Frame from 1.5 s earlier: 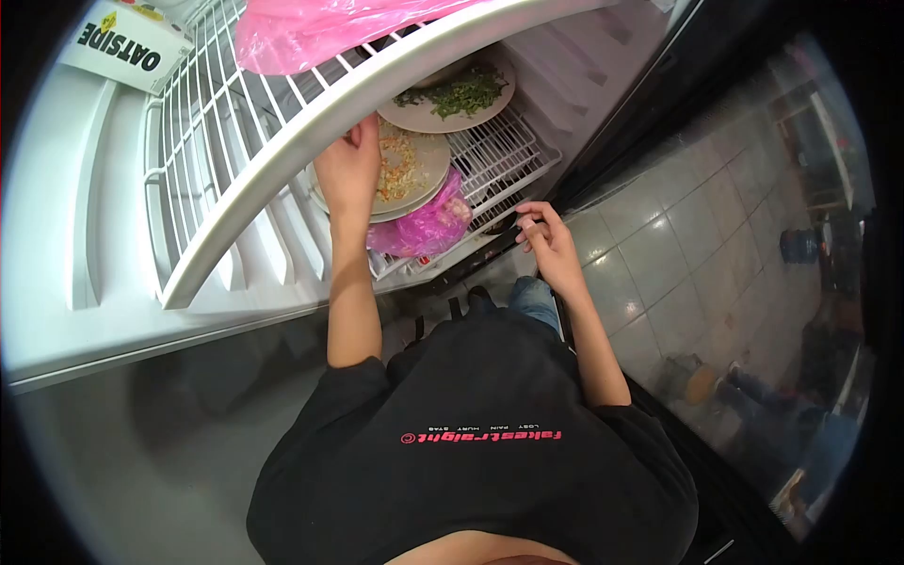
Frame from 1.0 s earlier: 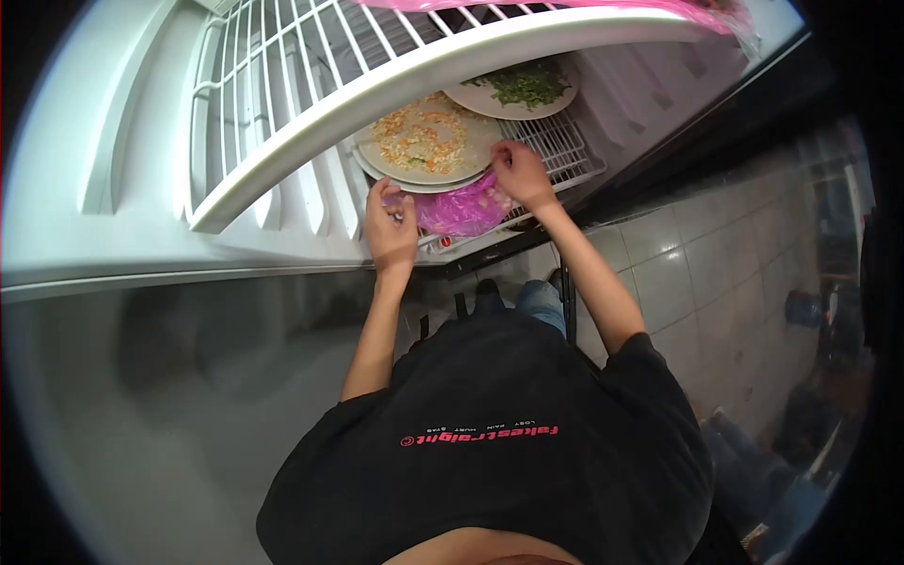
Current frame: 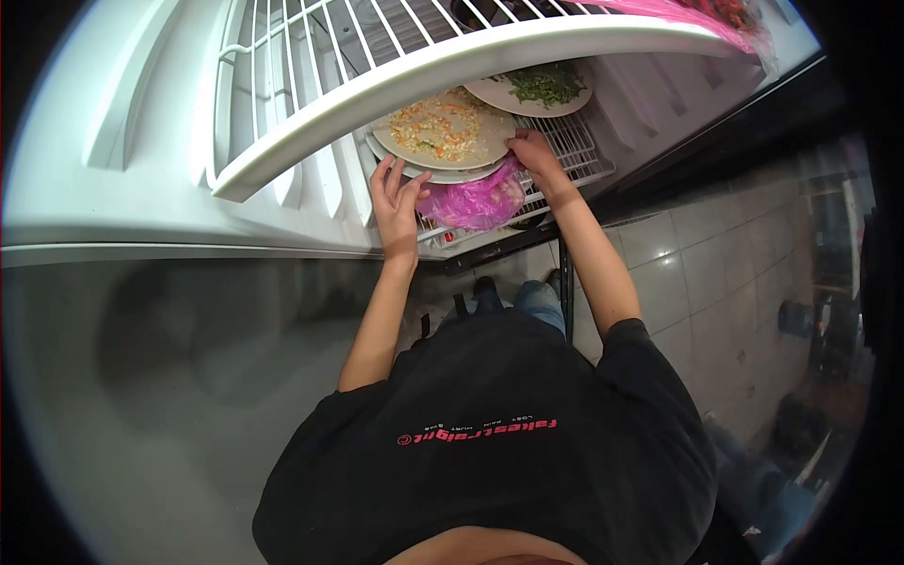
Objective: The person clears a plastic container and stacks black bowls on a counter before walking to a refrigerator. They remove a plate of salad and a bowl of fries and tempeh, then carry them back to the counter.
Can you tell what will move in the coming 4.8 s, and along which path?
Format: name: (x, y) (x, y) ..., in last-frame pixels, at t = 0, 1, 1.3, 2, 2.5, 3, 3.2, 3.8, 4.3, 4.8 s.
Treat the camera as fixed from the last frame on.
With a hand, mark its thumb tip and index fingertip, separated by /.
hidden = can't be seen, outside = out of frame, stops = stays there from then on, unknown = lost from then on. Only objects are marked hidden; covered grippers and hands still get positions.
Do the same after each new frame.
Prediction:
cream plate of chopped vegetables: (439, 124) (446, 124) (446, 124) (446, 124) (446, 124) (445, 123) (444, 124) (445, 124) (449, 132) (485, 203)
left hand: (416, 180)/(392, 158) (489, 291)/(488, 272) (498, 337)/(498, 322) (431, 365)/(434, 356) (389, 325)/(397, 318) (415, 289)/(423, 282) (426, 252)/(433, 244) (435, 180)/(426, 171) (434, 171)/(424, 160) (422, 178)/(428, 167)
right hand: (504, 140)/(506, 137) (569, 282)/(561, 276) (586, 330)/(578, 324) (536, 324)/(526, 318) (519, 216)/(507, 201) (517, 141)/(514, 141) (507, 136)/(507, 141) (506, 129)/(505, 121) (514, 131)/(510, 121) (560, 196)/(551, 181)

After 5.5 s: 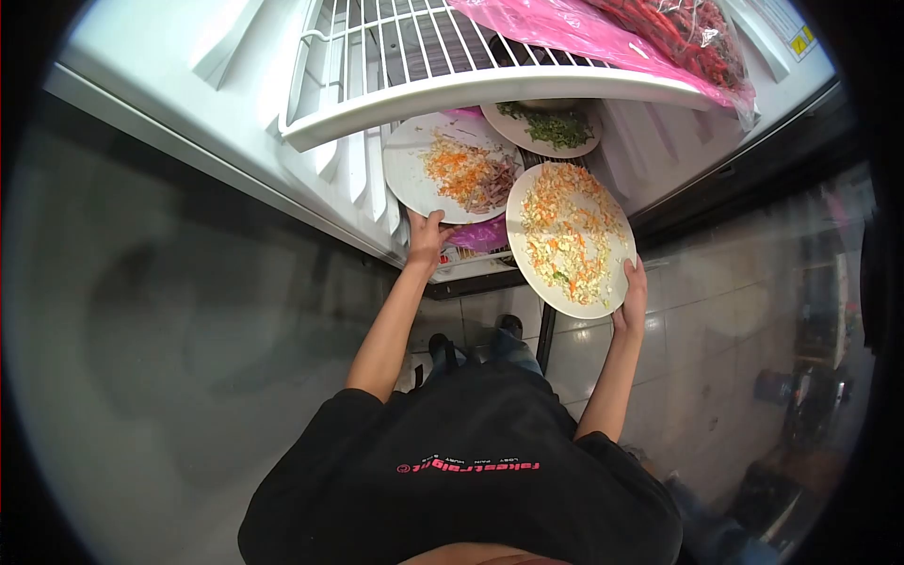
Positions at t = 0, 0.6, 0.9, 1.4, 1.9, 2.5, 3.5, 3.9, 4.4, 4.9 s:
cream plate of chopped vegetables: (571, 239) (563, 239) (559, 239) (568, 240) (506, 176) (486, 155) (336, 245) stops
white plate of salad and meat strips: (452, 168) (456, 213) (461, 257) (451, 325) (444, 332) (446, 335) (453, 332) stops
glass refrigerator door with black frame: (727, 367) (727, 367) (727, 367) (727, 367) (727, 367) (727, 367) (727, 367) (727, 367) (727, 367) (628, 131)
left hand: (442, 215)/(421, 193) (429, 265)/(423, 242) (421, 308)/(415, 282) (410, 385)/(400, 356) (422, 399)/(405, 375) (424, 402)/(405, 376) (419, 396)/(413, 371) (396, 383)/(419, 359) (394, 383)/(417, 360) (396, 390)/(411, 365)
right hand: (628, 260)/(624, 246) (629, 267)/(625, 253) (630, 265)/(626, 253) (628, 260)/(624, 247) (551, 188)/(552, 181) (520, 170)/(515, 162) (527, 288)/(503, 288) (523, 287)/(502, 285) (656, 271)/(679, 242) (672, 208)/(700, 185)

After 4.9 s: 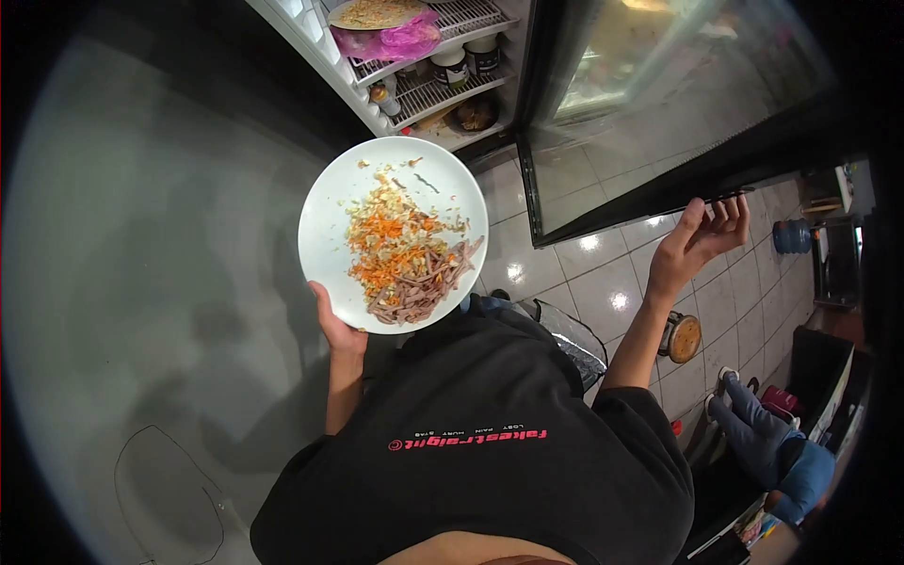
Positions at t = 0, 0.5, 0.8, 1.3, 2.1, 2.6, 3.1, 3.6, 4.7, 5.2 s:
white plate of salad and meat strips: (393, 234) (388, 233) (387, 239) (376, 268) (374, 265) (374, 267) (379, 236) (408, 219) (428, 230) (435, 236)
blue bowl of fries and tempeh: (473, 113) (473, 113) (473, 113) (473, 113) (503, 123) (488, 170) (504, 207) (526, 289) (615, 343) (642, 298)
glass refrigerator door with black frame: (671, 99) (643, 168) stops
left hand: (312, 283)/(338, 257) (316, 288)/(336, 262) (311, 280)/(337, 259) (312, 278)/(330, 273) (321, 269)/(331, 267) (317, 286)/(330, 277) (311, 280)/(330, 258) (326, 277)/(345, 244) (341, 290)/(359, 248) (354, 306)/(363, 260)
right hand: (696, 202)/(736, 197) (579, 192)/(582, 178) (528, 178)/(526, 181) (510, 122)/(515, 129) (523, 129)/(530, 121) (521, 172)/(526, 161) (553, 235)/(560, 215) (578, 364)/(583, 338) (628, 421)/(639, 406) (667, 379)/(671, 362)

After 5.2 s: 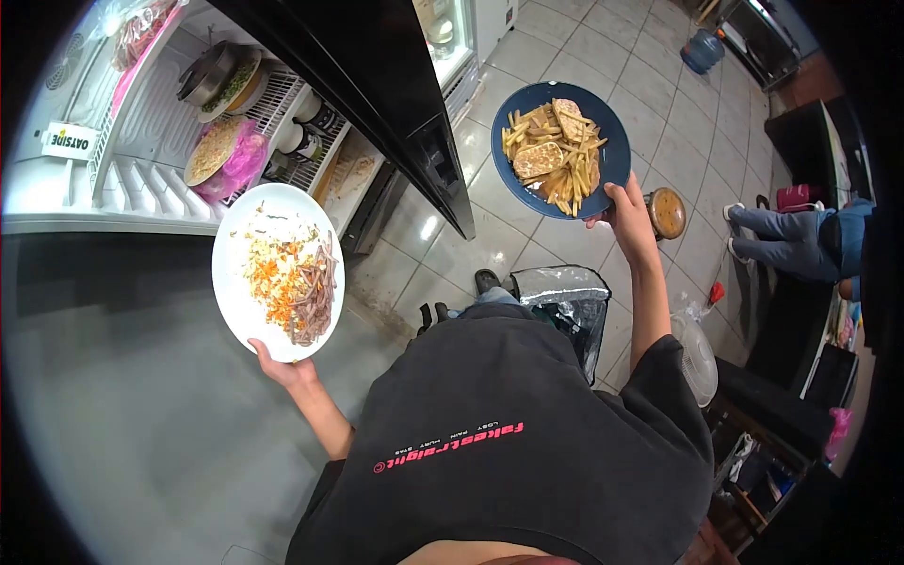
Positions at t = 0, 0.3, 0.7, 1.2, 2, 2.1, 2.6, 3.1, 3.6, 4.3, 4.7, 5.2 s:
white plate of salad and meat strips: (278, 273) (279, 271) (280, 275) (278, 277) (283, 284) (283, 285) (286, 290) (288, 278) (288, 268) (269, 280) (304, 207) (479, 1)
blue bowl of fries and tempeh: (561, 150) (529, 121) (511, 114) (489, 122) (401, 129) (403, 127) (406, 127) (406, 138) (427, 177) (445, 334) (565, 247) (675, 40)
glass refrigerator door with black frame: (388, 78) (388, 78) (407, 82) (357, 81) (293, 120) (289, 120) (242, 130) (242, 130) (242, 130) hidden hidden hidden
right hand: (609, 180)/(601, 161) (586, 150)/(577, 132) (566, 137)/(554, 122) (545, 141)/(534, 123) (452, 129)/(444, 120) (454, 128)/(446, 119) (457, 129)/(449, 120) (467, 149)/(460, 133) (494, 210)/(493, 182) (510, 403)/(529, 356) (631, 304)/(644, 259) (707, 99)/(707, 90)

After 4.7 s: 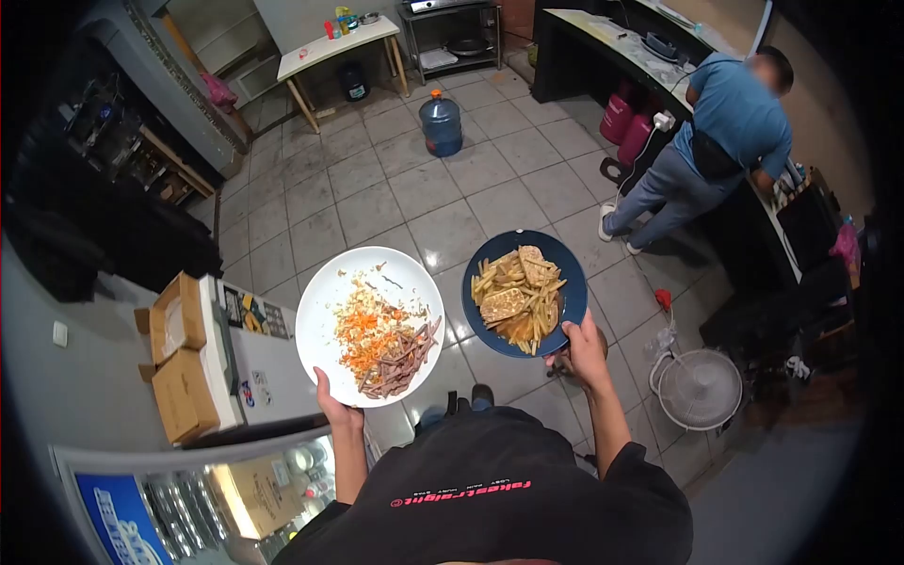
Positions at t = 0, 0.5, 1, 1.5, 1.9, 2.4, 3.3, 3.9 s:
white plate of salad and meat strips: (370, 326) (434, 139) (493, 54) (526, 30) (553, 22) (567, 22) stops
blue bowl of fries and tempeh: (524, 292) (549, 146) (571, 81) (583, 51) (593, 41) (599, 36) (592, 27) (582, 20)
left hand: (319, 341)/(338, 326) (380, 162)/(396, 161) (451, 65)/(458, 72) (494, 33)/(498, 40) (530, 22)/(532, 28) (548, 21)/(550, 28) (551, 23)/(554, 32) (549, 30)/(547, 38)
right hand: (571, 304)/(569, 280) (579, 165)/(580, 156) (592, 92)/(592, 89) (597, 58)/(598, 58) (604, 45)/(606, 47) (608, 39)/(610, 41) (598, 31)/(600, 33) (591, 25)/(593, 28)

